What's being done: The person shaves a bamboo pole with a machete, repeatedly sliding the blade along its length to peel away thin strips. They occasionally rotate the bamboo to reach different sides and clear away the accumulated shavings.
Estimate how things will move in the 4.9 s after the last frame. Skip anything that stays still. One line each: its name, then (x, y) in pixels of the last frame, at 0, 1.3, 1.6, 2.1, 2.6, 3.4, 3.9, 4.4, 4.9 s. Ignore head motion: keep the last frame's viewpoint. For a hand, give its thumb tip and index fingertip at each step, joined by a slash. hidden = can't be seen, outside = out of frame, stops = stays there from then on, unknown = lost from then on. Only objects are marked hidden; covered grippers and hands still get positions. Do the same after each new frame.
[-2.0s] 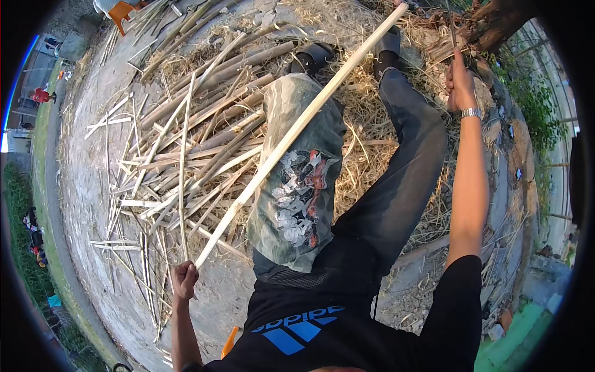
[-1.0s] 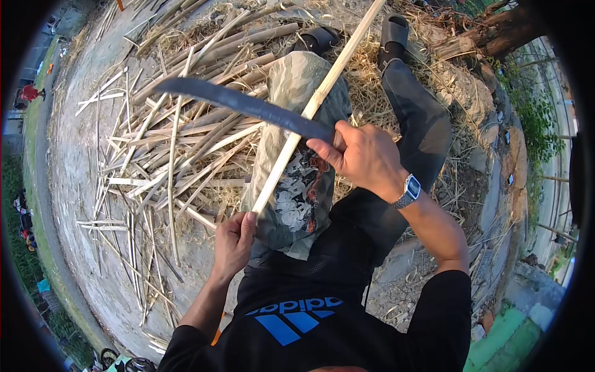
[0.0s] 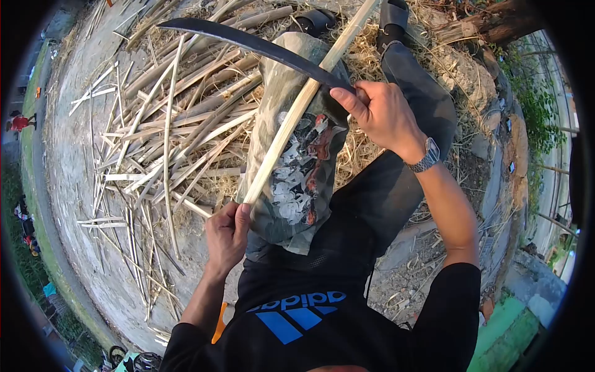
long pale bamboo strip: (302, 102) (289, 90) (273, 105) (257, 97) (247, 116) (254, 96) (250, 89) (237, 72) (227, 78)
machete: (274, 52) (276, 32) (289, 42) (278, 54) (311, 16) (420, 69) (411, 39) (429, 35) (394, 27)
left hand: (244, 201)/(243, 221) (229, 209)/(228, 225) (213, 224)/(214, 239) (204, 232)/(205, 246) (187, 259)/(188, 270) (184, 241)/(189, 257) (154, 207)/(158, 225) (111, 204)/(117, 209) (105, 206)/(112, 213)
right hand: (330, 94)/(362, 111) (326, 81)/(354, 95) (336, 94)/(353, 106) (318, 100)/(345, 113) (356, 65)/(379, 81) (431, 19)/(429, 40) (403, 49)/(398, 50) (432, 42)/(420, 49) (400, 37)/(393, 53)

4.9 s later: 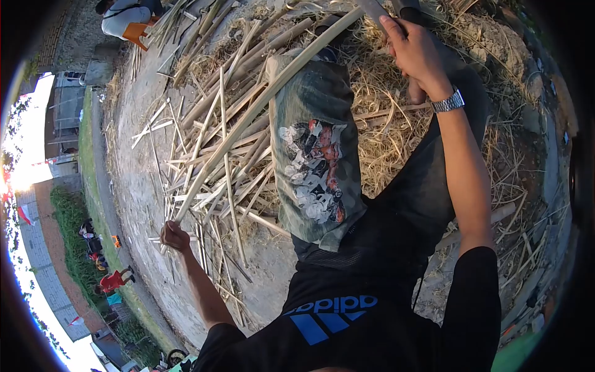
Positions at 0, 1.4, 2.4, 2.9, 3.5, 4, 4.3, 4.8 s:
long pale bamboo strip: (263, 100) (289, 90) (314, 68) (311, 77) (336, 57) (337, 49) (341, 47) (334, 52)
machete: (374, 11) (261, 111) (318, 47) (315, 43) (280, 97) (291, 79) (323, 38) (329, 23)
left hand: (168, 218)/(175, 224) (206, 183)/(205, 196) (235, 183)/(230, 201) (240, 180)/(230, 204) (240, 182)/(233, 200) (243, 188)/(236, 207) (233, 180)/(236, 198) (227, 181)/(228, 200)
right hand: (380, 19)/(387, 37) (316, 138)/(335, 145) (360, 95)/(369, 108) (354, 88)/(363, 107) (342, 118)/(357, 126) (350, 113)/(362, 121) (363, 92)/(368, 108) (370, 71)/(376, 89)

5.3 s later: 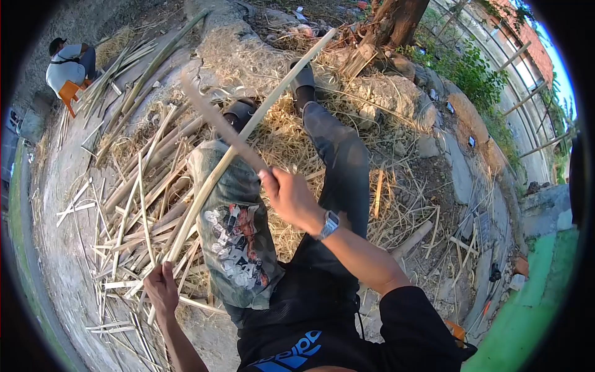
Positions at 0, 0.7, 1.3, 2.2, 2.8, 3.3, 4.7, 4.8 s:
long pale bamboo strip: (234, 151) (239, 144) (237, 144) (226, 185) (231, 171) (230, 168) (225, 176) (219, 179)
machete: (228, 132) (220, 144) (233, 118) (305, 78) (312, 77) (285, 83) (201, 180) (208, 165)
left hand: (166, 258)/(166, 276) (166, 257)/(164, 277) (170, 253)/(168, 273) (134, 273)/(139, 283) (126, 262)/(131, 270) (126, 254)/(131, 263) (114, 262)/(111, 269) (119, 266)/(113, 273)
right hand: (262, 172)/(272, 183) (261, 176)/(275, 185) (260, 156)/(270, 168) (322, 118)/(322, 134) (317, 125)/(318, 141) (290, 134)/(293, 147) (242, 213)/(258, 218) (251, 202)/(264, 207)

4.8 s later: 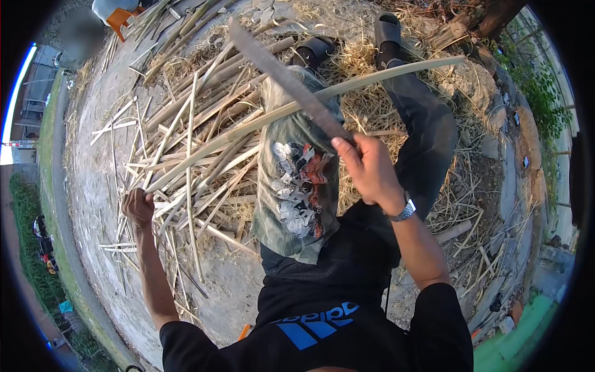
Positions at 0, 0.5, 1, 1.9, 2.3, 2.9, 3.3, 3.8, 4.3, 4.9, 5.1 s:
long pale bamboo strip: (288, 110) (287, 112) (292, 110) (302, 100) (306, 97) (281, 106) (278, 103) (281, 111) (289, 113) stops
machete: (294, 87) (283, 92) (334, 71) (287, 94) (331, 87) (380, 92) (387, 76) (341, 80) (259, 118) (317, 101) (367, 80)
left hand: (151, 187)/(143, 195) (169, 196)/(160, 206) (179, 178)/(166, 192) (204, 166)/(191, 181) (196, 169)/(185, 182) (192, 184)/(185, 199) (185, 187)/(175, 206) (198, 191)/(186, 212) (213, 191)/(199, 214) (219, 211)/(216, 218) (213, 210)/(205, 219)
right hand: (337, 141)/(346, 151) (319, 146)/(328, 153) (346, 120)/(351, 132) (317, 143)/(324, 154) (342, 130)/(347, 145) (381, 128)/(380, 132) (392, 100)/(393, 114) (343, 104)/(351, 117) (300, 158)/(313, 164) (355, 150)/(365, 153) (377, 120)/(385, 123)

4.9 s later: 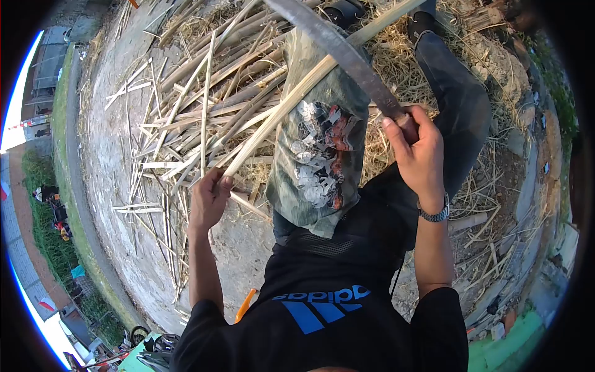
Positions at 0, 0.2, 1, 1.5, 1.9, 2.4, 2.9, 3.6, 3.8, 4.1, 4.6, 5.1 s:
long pale bamboo strip: (314, 75) (316, 74) (329, 75) (334, 75) (341, 63) (212, 49) (274, 99) (283, 102) (286, 96) (278, 101) (277, 105) (283, 106)
machete: (348, 58) (404, 43) (309, 42) (280, 67) (268, 97) (405, 41) (397, 39) (438, 38) (409, 26) (412, 26) (352, 30) (379, 34)
left hand: (231, 173)/(228, 180) (224, 172)/(215, 182) (249, 123)/(242, 138) (264, 125)/(261, 137) (267, 132)/(272, 142) (329, 112)/(324, 105) (233, 116)/(230, 103) (242, 144)/(235, 143) (242, 141)/(234, 137) (232, 143)/(224, 134) (228, 139)/(224, 131) (246, 143)/(238, 135)
right hand: (387, 117)/(397, 123) (414, 88)/(422, 93) (350, 86)/(369, 95) (334, 108)/(351, 115) (323, 142)/(341, 145) (378, 118)/(394, 108) (404, 134)/(412, 100) (437, 94)/(437, 104) (424, 79)/(422, 88) (431, 72)/(430, 85) (377, 85)/(382, 97) (385, 74)/(379, 96)

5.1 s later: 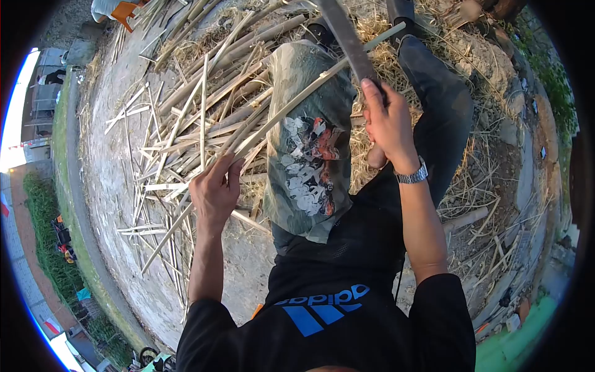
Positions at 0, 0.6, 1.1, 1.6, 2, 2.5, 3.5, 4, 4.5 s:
long pale bamboo strip: (271, 123) (287, 116) (295, 104) (294, 102) (292, 106) (297, 100) (303, 86) (317, 87) (321, 83)
machete: (351, 46) (312, 56) (385, 41) (362, 38) (302, 54) (294, 56) (272, 94) (332, 38) (333, 34)
left hand: (240, 159)/(232, 152) (192, 216)/(190, 213) (186, 190)/(181, 195) (208, 166)/(200, 176) (230, 160)/(220, 171) (245, 155)/(235, 163) (232, 204)/(227, 189) (216, 201)/(214, 196) (213, 185)/(211, 179)
right hand: (361, 83)/(359, 105) (343, 102)/(349, 116) (399, 78)/(396, 96) (372, 73)/(367, 93) (328, 107)/(331, 123) (324, 107)/(325, 127) (318, 144)/(327, 149) (352, 96)/(356, 113) (359, 86)/(367, 103)

